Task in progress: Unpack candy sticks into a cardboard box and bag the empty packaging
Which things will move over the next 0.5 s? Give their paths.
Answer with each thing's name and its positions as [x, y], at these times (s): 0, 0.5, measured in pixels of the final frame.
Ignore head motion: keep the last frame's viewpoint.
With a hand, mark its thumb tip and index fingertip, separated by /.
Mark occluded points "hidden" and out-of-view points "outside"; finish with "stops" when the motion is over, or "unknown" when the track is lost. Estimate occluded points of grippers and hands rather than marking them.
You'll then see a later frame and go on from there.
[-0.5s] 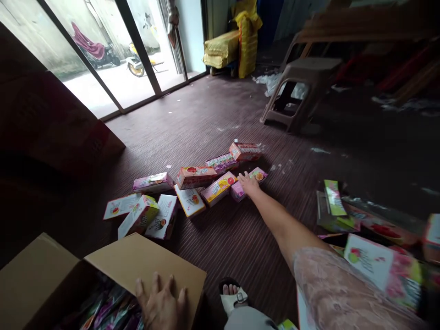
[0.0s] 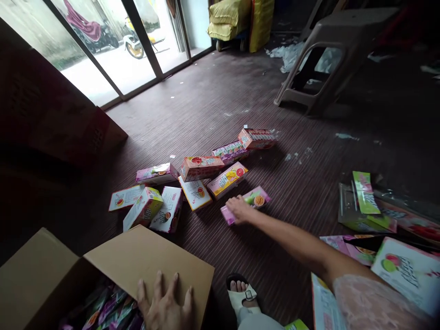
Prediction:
purple passion fruit candy carton: [246, 205] [228, 224]
right hand: [234, 221]/[229, 206] [231, 191]/[222, 177]

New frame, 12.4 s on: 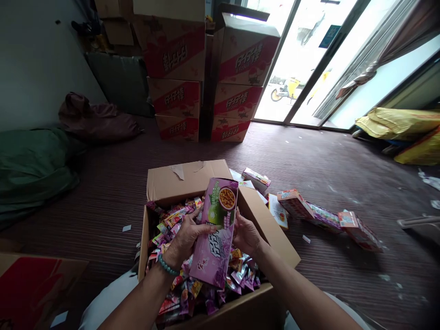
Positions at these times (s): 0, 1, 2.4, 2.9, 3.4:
purple passion fruit candy carton: [215, 232] [212, 227] [218, 246] [206, 250] [209, 246]
left hand: [221, 228]/[218, 204] [214, 221]/[211, 214] unknown
right hand: [233, 212]/[224, 213] [230, 205]/[225, 211] [240, 206]/[239, 214] unknown

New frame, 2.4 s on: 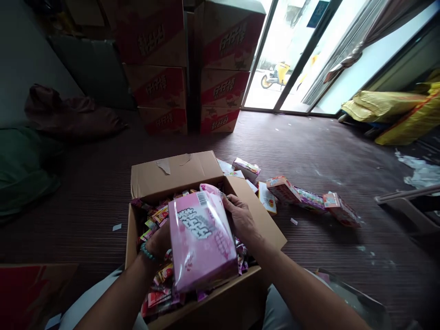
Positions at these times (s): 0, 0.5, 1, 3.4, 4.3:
purple passion fruit candy carton: [201, 238] [189, 243] [194, 239] [197, 207] [189, 203]

